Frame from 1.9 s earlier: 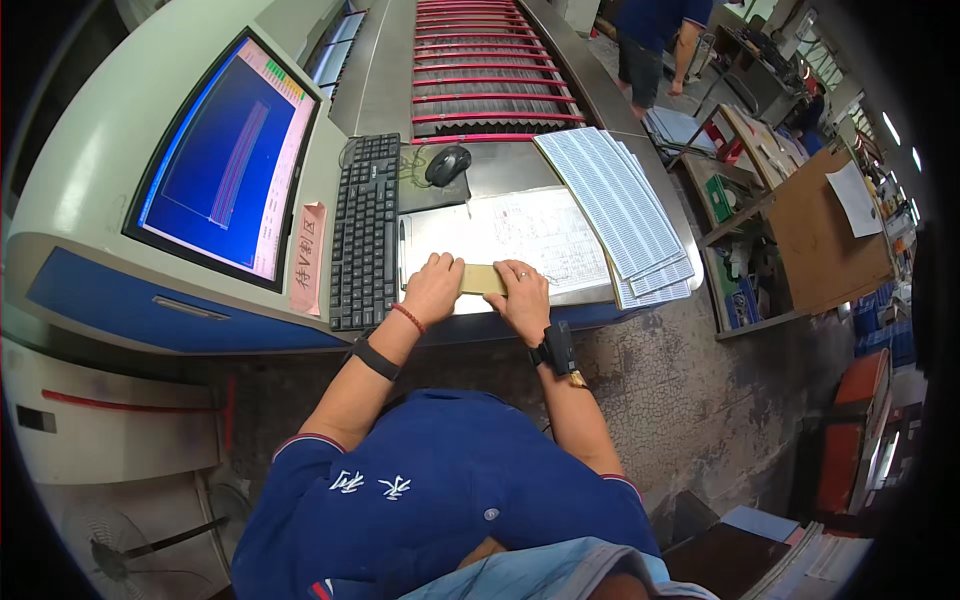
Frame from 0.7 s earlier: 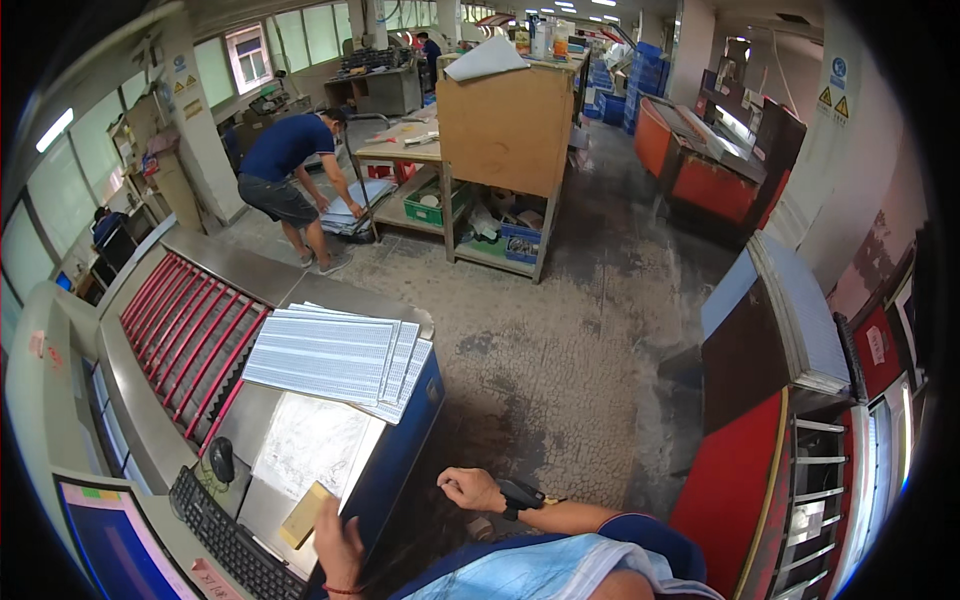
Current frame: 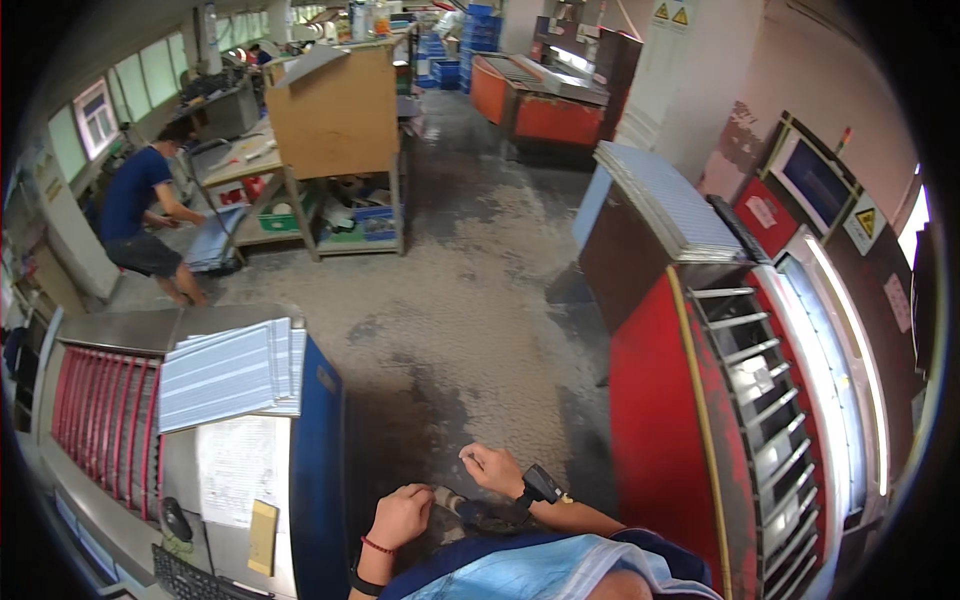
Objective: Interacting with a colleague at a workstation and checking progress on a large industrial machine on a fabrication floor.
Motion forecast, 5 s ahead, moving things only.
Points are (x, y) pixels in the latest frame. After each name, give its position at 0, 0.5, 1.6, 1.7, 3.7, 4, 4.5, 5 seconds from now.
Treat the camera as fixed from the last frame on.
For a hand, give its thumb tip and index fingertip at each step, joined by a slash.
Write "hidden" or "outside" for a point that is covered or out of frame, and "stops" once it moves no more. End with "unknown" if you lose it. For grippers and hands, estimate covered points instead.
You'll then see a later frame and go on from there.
left hand: (429, 502)/(431, 500) (472, 453)/(491, 456) (752, 553)/(741, 582) (727, 562)/(721, 587) (471, 520)/(457, 510) (479, 518)/(465, 507) (482, 525)/(467, 514) (456, 498)/(436, 505)
right hand: (466, 462)/(463, 457) (652, 500)/(653, 496) (725, 553)/(726, 553) (723, 551)/(724, 552) (723, 458)/(725, 458) stops

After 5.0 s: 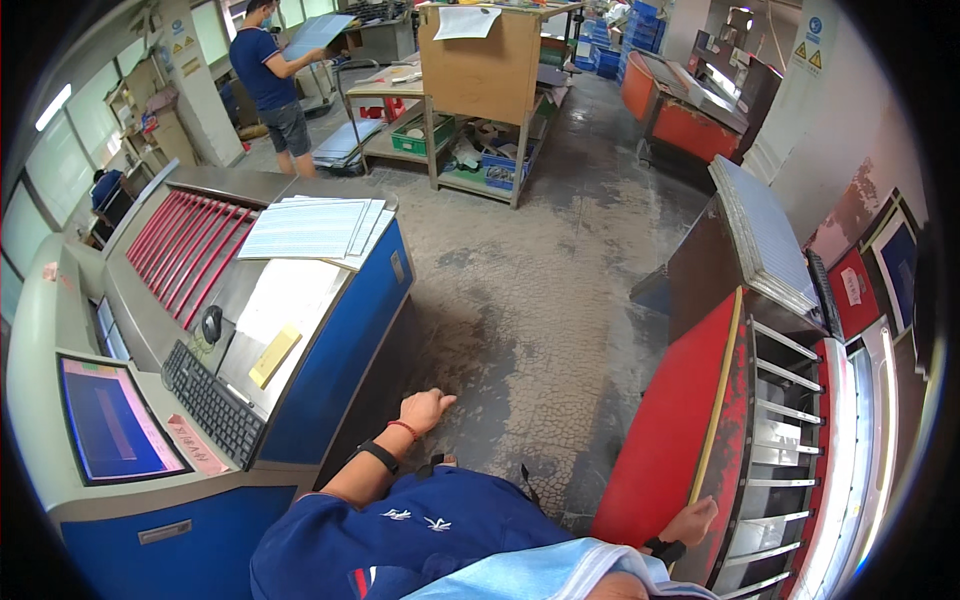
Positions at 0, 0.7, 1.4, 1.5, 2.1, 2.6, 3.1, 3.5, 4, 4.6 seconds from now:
left hand: (455, 401)/(436, 403) (377, 466)/(378, 463) (404, 434)/(412, 433) (400, 432)/(409, 431) (390, 434)/(390, 435) (388, 431)/(389, 432) (386, 435)/(391, 437) (394, 430)/(398, 432) stops

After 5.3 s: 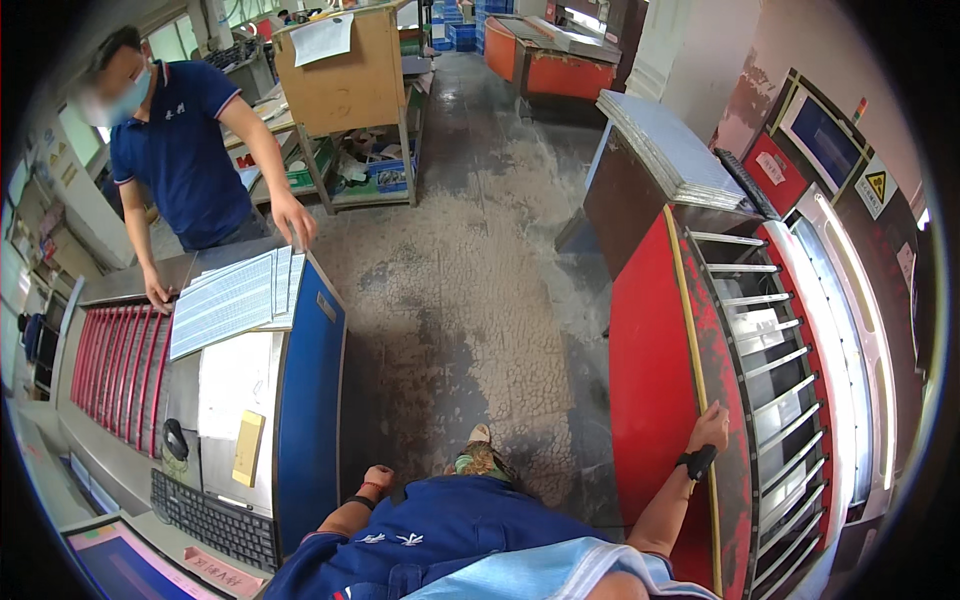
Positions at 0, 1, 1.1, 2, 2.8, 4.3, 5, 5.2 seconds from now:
left hand: (391, 471)/(393, 474) (397, 466)/(398, 467) (401, 462)/(402, 462) (407, 450)/(406, 448) (417, 451)/(418, 451) (414, 470)/(412, 472) stops

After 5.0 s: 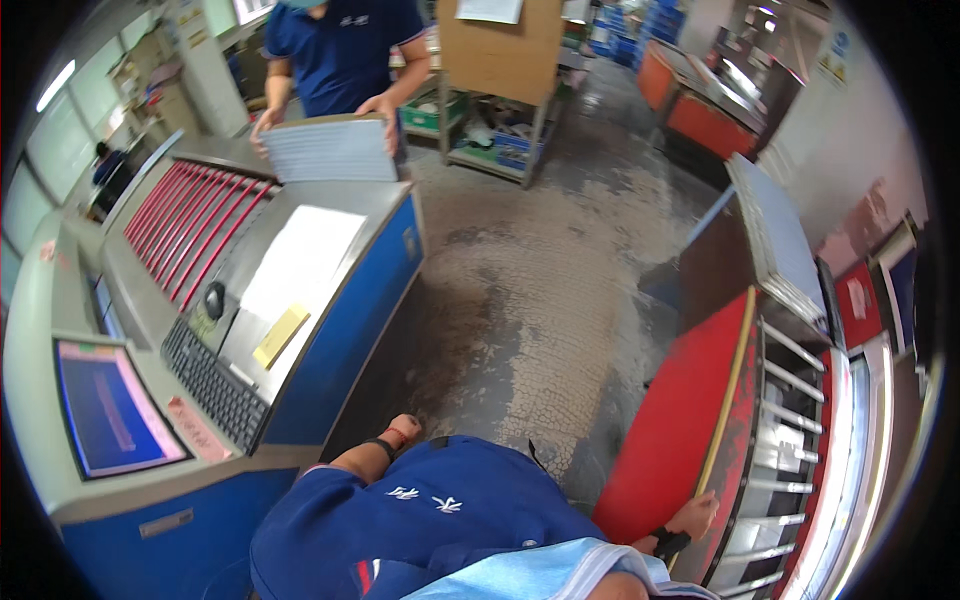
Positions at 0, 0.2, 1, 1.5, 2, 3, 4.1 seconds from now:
left hand: (420, 425)/(419, 428) (418, 428)/(416, 427) (415, 427)/(416, 428) (436, 424)/(438, 411) (440, 414)/(445, 399) (448, 435)/(453, 432) (464, 402)/(463, 408)

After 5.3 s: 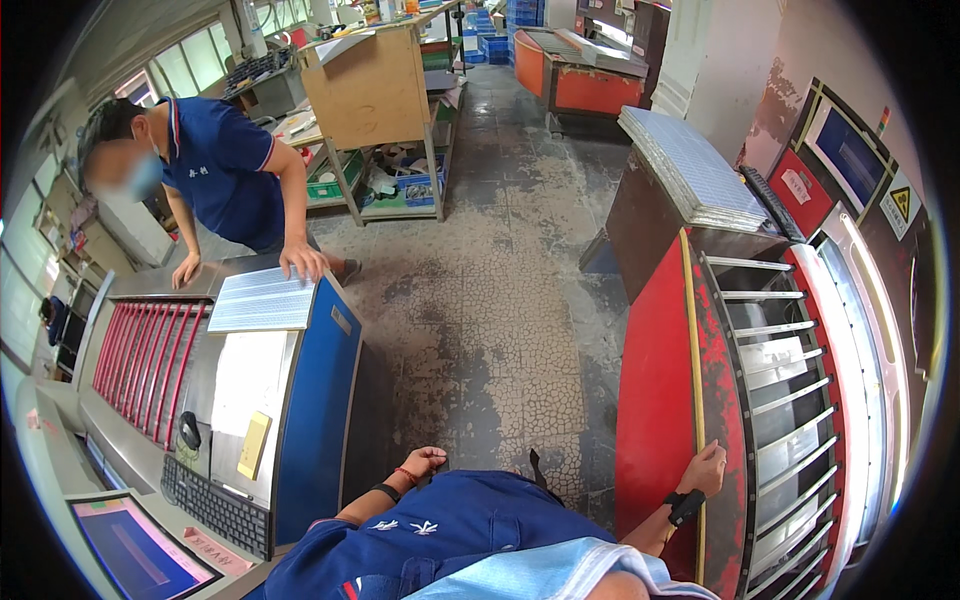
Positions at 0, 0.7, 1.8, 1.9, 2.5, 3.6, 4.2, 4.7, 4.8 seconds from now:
left hand: (445, 459)/(446, 455) (436, 469)/(440, 464) (365, 502)/(364, 498) (362, 501)/(360, 496) (327, 497)/(326, 493) (277, 467)/(262, 462) (259, 460)/(248, 457) (264, 469)/(256, 465) (261, 461)/(253, 458)
right hand: (716, 441)/(716, 450) (701, 410)/(700, 417) (530, 351)/(541, 357) (530, 352)/(541, 358) (448, 372)/(459, 374) (385, 374)/(394, 368) (385, 369)/(393, 363) (329, 468)/(332, 457) (332, 437)/(341, 431)

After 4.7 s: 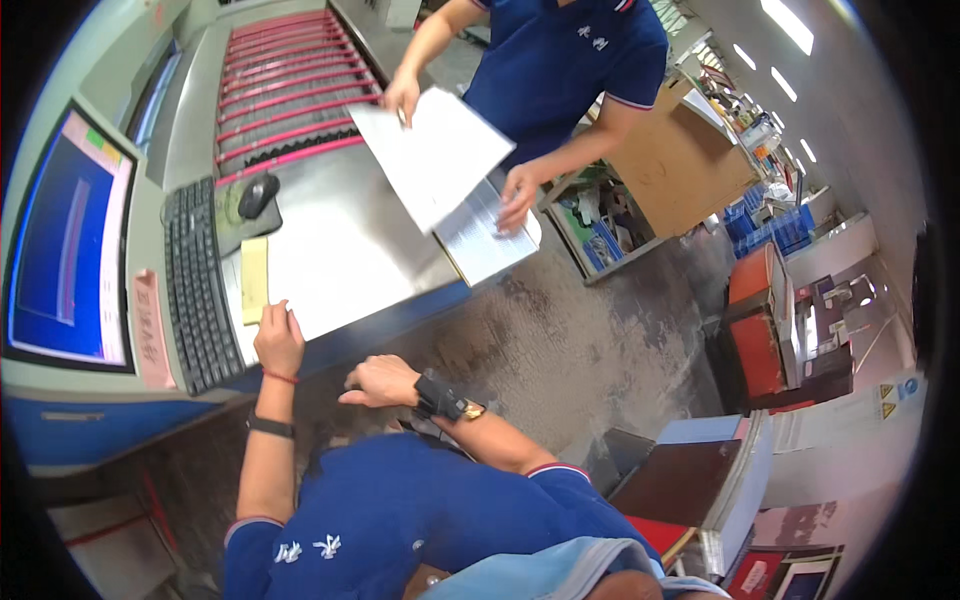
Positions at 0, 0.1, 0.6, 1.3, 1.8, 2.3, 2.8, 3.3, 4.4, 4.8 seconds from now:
left hand: (290, 313)/(289, 302) (297, 304)/(295, 294) (305, 302)/(303, 294) stops
right hand: (349, 400)/(358, 388) (380, 379)/(388, 377) (381, 355)/(385, 348) (310, 312)/(326, 320) (309, 318)/(328, 325) (311, 323)/(329, 329) (312, 323)/(329, 330) (313, 321)/(331, 331) (310, 322)/(326, 330) (309, 321)/(319, 321)

